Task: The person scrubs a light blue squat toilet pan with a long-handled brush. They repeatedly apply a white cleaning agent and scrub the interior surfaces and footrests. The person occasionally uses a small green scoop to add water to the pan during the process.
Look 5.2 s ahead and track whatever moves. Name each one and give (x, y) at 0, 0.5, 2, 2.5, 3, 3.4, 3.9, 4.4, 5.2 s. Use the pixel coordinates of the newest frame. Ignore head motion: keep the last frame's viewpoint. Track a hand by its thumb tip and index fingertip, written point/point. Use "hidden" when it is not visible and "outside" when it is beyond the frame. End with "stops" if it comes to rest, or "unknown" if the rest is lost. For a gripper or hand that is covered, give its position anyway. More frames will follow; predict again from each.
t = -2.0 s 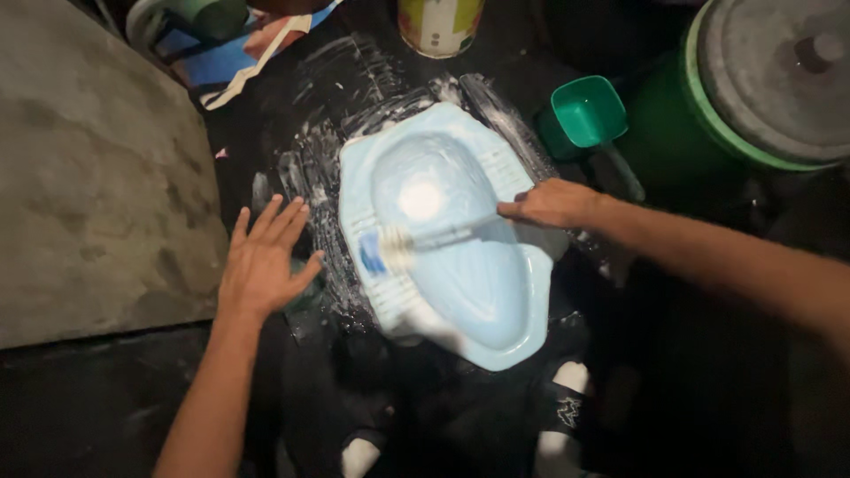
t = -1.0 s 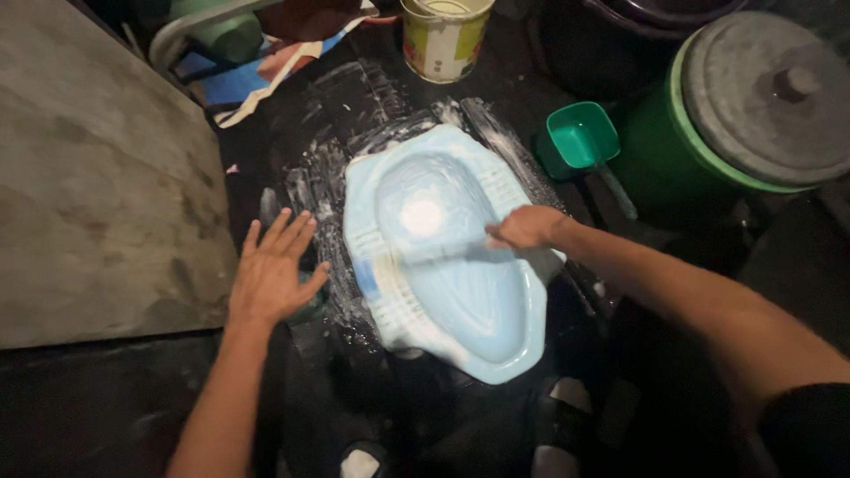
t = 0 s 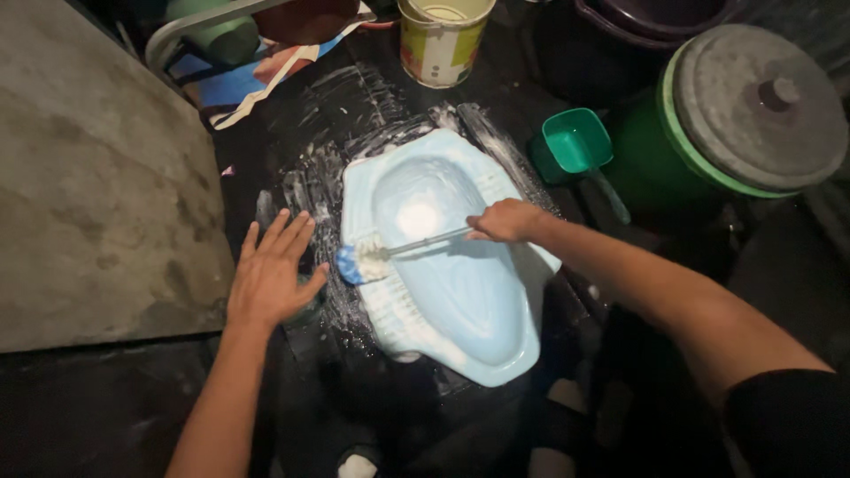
long-handled toilet brush with blue and white head: (409, 247) (459, 304) (399, 200) (446, 189) (431, 196) (434, 196) (403, 221) (412, 247) (439, 294)
right hand: (463, 229)/(478, 221) (505, 266)/(509, 249) (419, 237)/(419, 249) (458, 249)/(461, 223) (444, 259)/(448, 234) (447, 256)/(454, 237) (445, 260)/(450, 248) (481, 251)/(488, 238) (488, 254)/(498, 245)

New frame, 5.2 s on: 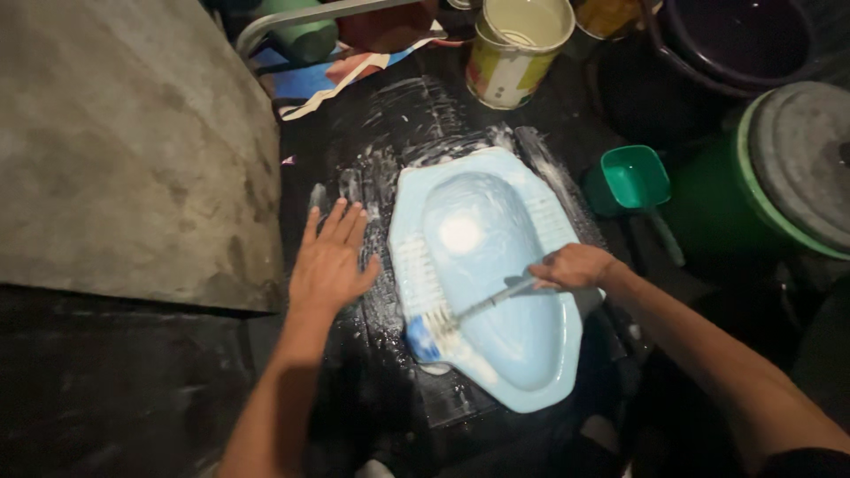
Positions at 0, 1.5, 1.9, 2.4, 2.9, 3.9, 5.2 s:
long-handled toilet brush with blue and white head: (477, 308) (475, 212) (551, 244) (555, 285) (529, 220) (547, 249) (525, 229)
left hand: (375, 256)/(360, 210) (381, 256)/(364, 209) (382, 254)/(368, 206) (388, 255)/(372, 209) (389, 252)/(375, 207) (507, 283)/(492, 279) (479, 271)/(468, 278)
right hand: (532, 275)/(541, 267) (488, 263)/(481, 277) (517, 278)/(501, 296) (509, 327)/(500, 334) (491, 270)/(483, 278) (636, 228)/(639, 220) (725, 169)/(695, 151)

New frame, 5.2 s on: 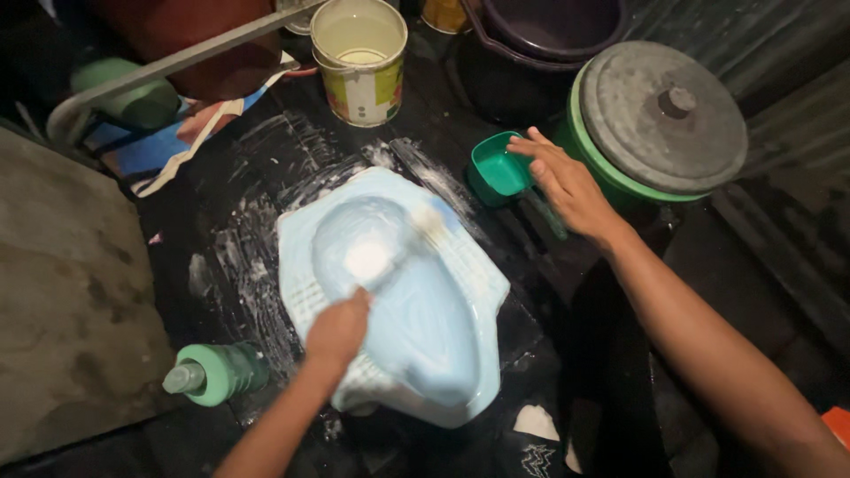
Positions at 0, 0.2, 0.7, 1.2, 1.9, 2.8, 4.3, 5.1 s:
long-handled toilet brush with blue and white head: (406, 250) (405, 247) (378, 220) (382, 225) (411, 243) (404, 231) (395, 217) (340, 220)
left hand: (370, 305)/(364, 313) (366, 294)/(360, 300) (374, 282)/(367, 290) (387, 285)/(377, 295) (365, 277)/(355, 284) (369, 277)/(363, 286) (267, 285)/(232, 250) (224, 338)/(220, 300)
right hand: (532, 165)/(512, 149) (533, 163)/(513, 150) (534, 162)/(512, 152) (530, 161)/(511, 155) (529, 165)/(510, 161) (531, 163)/(511, 161) (409, 270)/(422, 276) (395, 253)/(409, 243)

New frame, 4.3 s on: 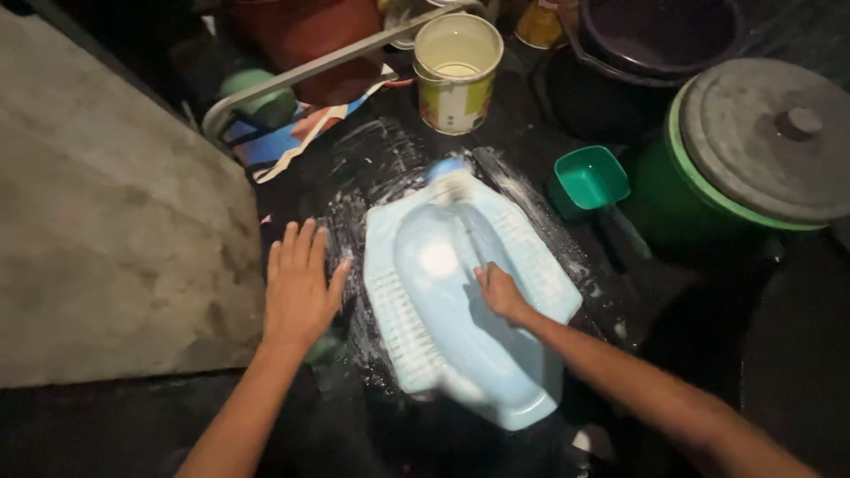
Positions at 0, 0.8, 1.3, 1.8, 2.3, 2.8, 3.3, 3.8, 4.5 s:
long-handled toilet brush with blue and white head: (464, 220) (413, 217) (437, 300) (472, 332) (457, 303) (439, 291) (432, 228) (420, 245) (453, 211)
left hand: (349, 267)/(324, 232) (306, 310)/(306, 277) (304, 311)/(308, 283) (303, 308)/(306, 285) (305, 297)/(298, 299) (302, 300)/(296, 306) (304, 299)/(295, 300) (308, 300)/(294, 263) (306, 295)/(287, 260)
right hand: (472, 273)/(483, 280) (462, 254)/(475, 246) (496, 278)/(499, 266) (507, 282)/(508, 269) (501, 263)/(503, 249) (502, 270)/(504, 255) (486, 256)/(499, 243) (473, 252)/(488, 246) (481, 256)/(496, 258)

